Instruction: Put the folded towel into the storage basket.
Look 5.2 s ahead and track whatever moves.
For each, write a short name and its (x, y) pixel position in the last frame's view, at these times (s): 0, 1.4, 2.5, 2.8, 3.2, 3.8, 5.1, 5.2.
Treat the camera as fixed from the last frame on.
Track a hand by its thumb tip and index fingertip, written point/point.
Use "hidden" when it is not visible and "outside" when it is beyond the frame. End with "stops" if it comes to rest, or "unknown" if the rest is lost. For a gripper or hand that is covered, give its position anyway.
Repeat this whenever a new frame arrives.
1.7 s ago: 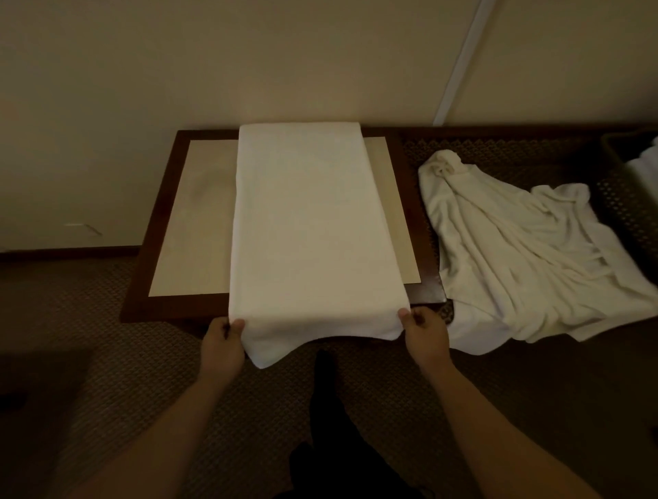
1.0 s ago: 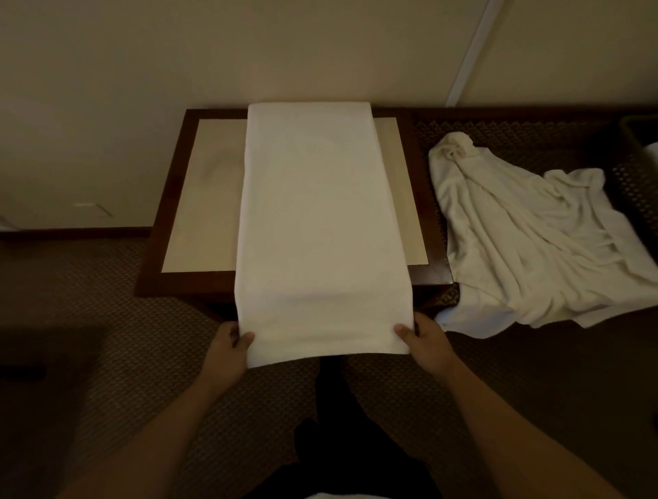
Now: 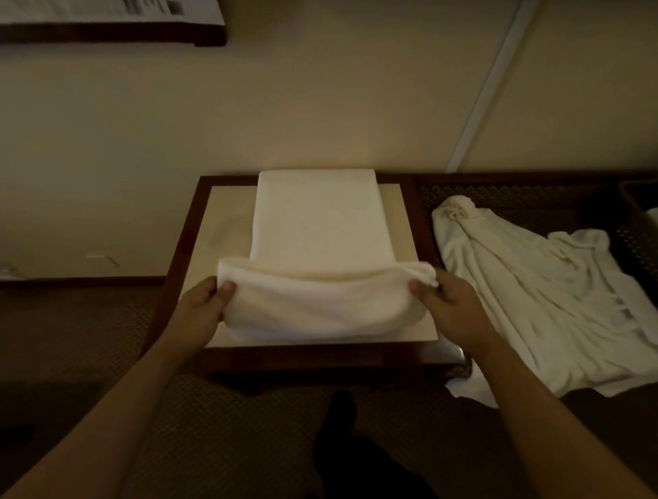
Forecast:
white towel with gold hotel lettering: (324, 255) (321, 246) (322, 257) (326, 244) (333, 247) (309, 261) (576, 409) (626, 435)
left hand: (231, 279)/(240, 275) (290, 302)/(284, 266) (241, 213)/(249, 227) (243, 174)/(249, 181) (277, 237)/(274, 219) (266, 263)/(256, 265) (594, 383)/(578, 346) (654, 411)/(632, 368)
right hand: (411, 282)/(406, 275) (344, 304)/(350, 259) (400, 249)/(391, 235) (398, 202)/(401, 195) (367, 230)/(382, 211) (334, 232)/(356, 229) (646, 461)/(650, 458) outside

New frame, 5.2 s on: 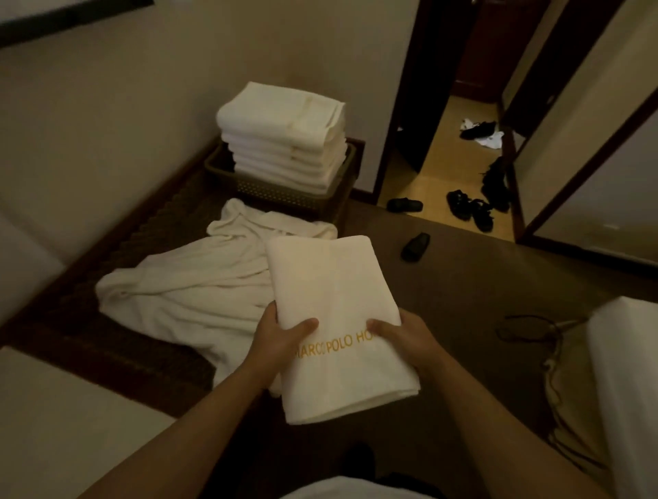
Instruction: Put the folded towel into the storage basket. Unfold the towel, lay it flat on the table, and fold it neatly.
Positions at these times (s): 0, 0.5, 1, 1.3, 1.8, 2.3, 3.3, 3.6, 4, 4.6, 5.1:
white towel with gold hotel lettering: (337, 321) (417, 236) (379, 108) (308, 74) (288, 112) (289, 103) (283, 102) stops
white towel: (211, 283) (211, 283) (211, 283) (211, 283) (211, 283) (211, 283) (246, 271) (243, 260) (264, 266) (325, 280) (372, 431)
left hand: (316, 317)/(293, 300) (404, 224)/(388, 214) (364, 96)/(353, 95) (296, 62)/(282, 65) (290, 96)/(271, 120) (290, 112)/(275, 120) (227, 221)/(225, 219) (242, 205)/(236, 204) (271, 231)/(255, 223) (359, 259)/(347, 278) outside
right hand: (367, 323)/(369, 315) (454, 229)/(453, 229) (413, 91)/(412, 97) (341, 50)/(340, 55) (312, 87)/(313, 98) (310, 89)/(294, 62) (252, 211)/(242, 210) (253, 207)/(230, 194) (276, 198)/(272, 206) (368, 232)/(350, 228) (393, 359)/(362, 339)

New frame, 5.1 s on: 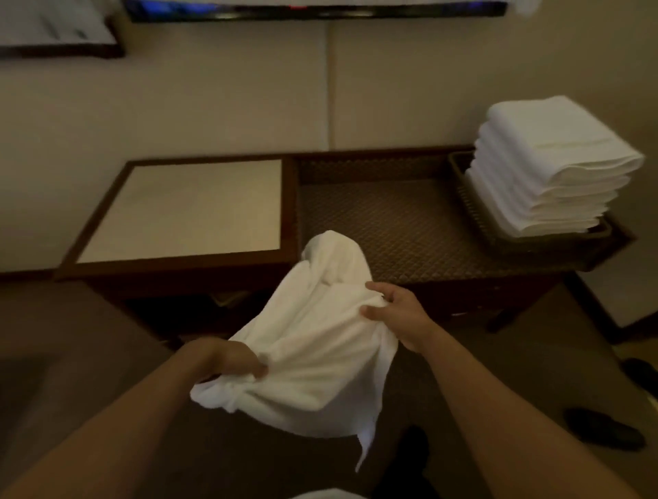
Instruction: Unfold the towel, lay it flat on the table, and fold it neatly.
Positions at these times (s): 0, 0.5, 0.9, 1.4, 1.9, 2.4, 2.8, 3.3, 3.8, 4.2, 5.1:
white towel: (314, 350) (172, 459) (106, 484) (185, 408) (169, 437) (137, 462) (162, 408) (157, 451) (131, 486) (152, 464) (109, 490)
left hand: (268, 364)/(248, 357) (148, 349)/(161, 362) (219, 345)/(217, 333) (210, 356)/(212, 367) (213, 410)/(215, 386) (214, 361)/(214, 359) (183, 418)/(179, 399) (188, 351)/(181, 339) (212, 361)/(228, 321) (204, 359)/(208, 369) (200, 331)/(212, 358)
right hand: (359, 310)/(364, 287) (292, 316)/(298, 308) (219, 340)/(207, 329) (253, 331)/(264, 248) (218, 302)/(214, 295) (206, 372)/(189, 323) (223, 291)/(220, 285) (254, 317)/(247, 320) (243, 336)/(247, 326) (243, 334)/(247, 326) (204, 349)/(209, 330)

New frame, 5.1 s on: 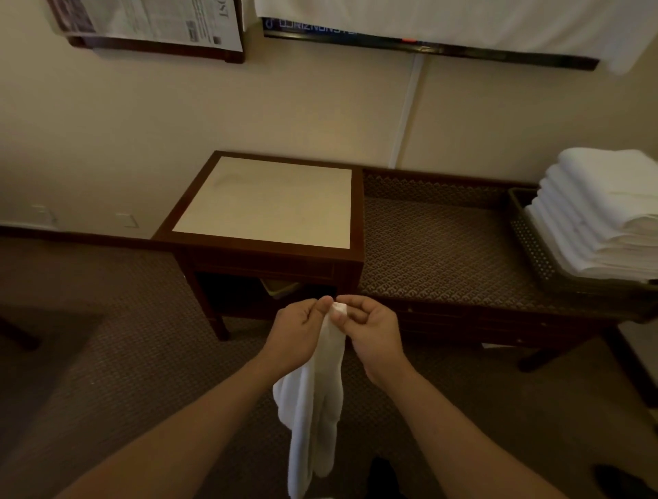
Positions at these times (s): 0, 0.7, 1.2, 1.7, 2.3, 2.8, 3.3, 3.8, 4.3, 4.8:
white towel: (314, 391) (341, 364) (346, 367) (322, 369) (351, 329) (358, 306) (338, 322) (346, 326) (351, 329) (334, 344)
left hand: (327, 298)/(328, 324) (328, 325)/(332, 314) (330, 354)/(334, 362) (287, 362)/(278, 365) (317, 402)/(311, 378) (276, 424)/(269, 401) (251, 383)/(242, 395) (320, 344)/(315, 324) (320, 337)/(334, 338) (310, 353)/(304, 352)
right hand: (332, 313)/(336, 298) (353, 283)/(338, 273) (346, 285)/(336, 270) (377, 241)/(374, 230) (370, 224)/(369, 205) (402, 164)/(399, 143) (388, 179)/(386, 161) (359, 217)/(350, 197) (373, 226)/(364, 207) (353, 245)/(345, 226)

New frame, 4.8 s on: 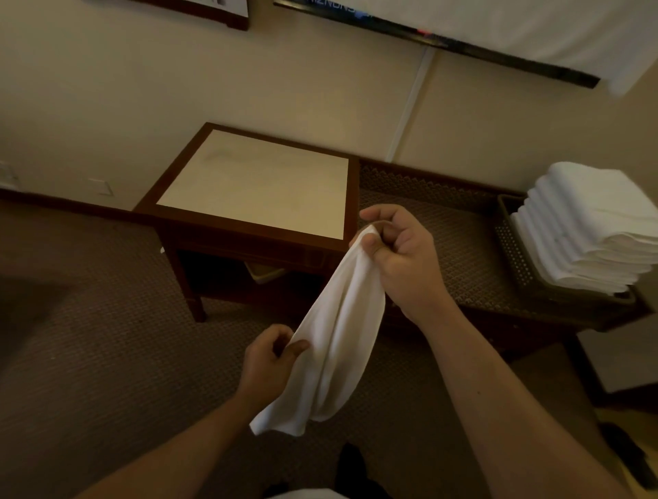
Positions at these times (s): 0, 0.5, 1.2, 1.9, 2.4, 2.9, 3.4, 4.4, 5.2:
white towel: (334, 337) (337, 327) (349, 326) (327, 310) (293, 291) (288, 226) (286, 180) (278, 168) (267, 171)
left hand: (303, 343)/(298, 342) (305, 350)/(299, 353) (286, 362)/(287, 362) (221, 286)/(226, 292) (197, 238)/(204, 235) (215, 149)/(208, 155) (254, 123)/(247, 128) (226, 120)/(218, 130) (187, 164)/(178, 155)
right hand: (366, 238)/(361, 218) (360, 232)/(355, 209) (397, 220)/(400, 197) (447, 236)/(451, 221) (421, 274)/(419, 266) (393, 196)/(391, 191) (370, 155)/(371, 156) (270, 141)/(279, 135) (219, 188)/(233, 180)

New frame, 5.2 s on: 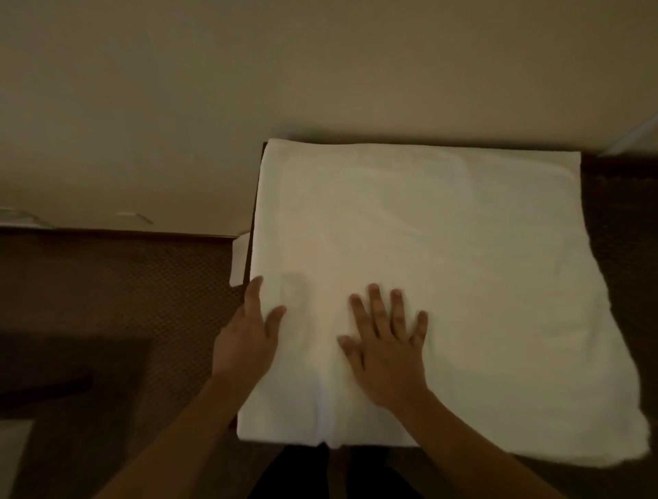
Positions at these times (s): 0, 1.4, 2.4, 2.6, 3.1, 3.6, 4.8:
white towel: (432, 293) (428, 333) (464, 337) (467, 336) (479, 342) (467, 338) (451, 325)
left hand: (281, 307)/(255, 278) (407, 407)/(395, 370) (541, 387)/(517, 342) (540, 388)/(515, 342) (501, 422)/(473, 383) (499, 426)/(472, 380) (388, 381)/(363, 367)
right hand: (347, 337)/(359, 298) (629, 432)/(639, 414) (647, 433)/(644, 445) (652, 437)/(657, 452) outside (649, 448)/(643, 449) (639, 416)/(632, 412)

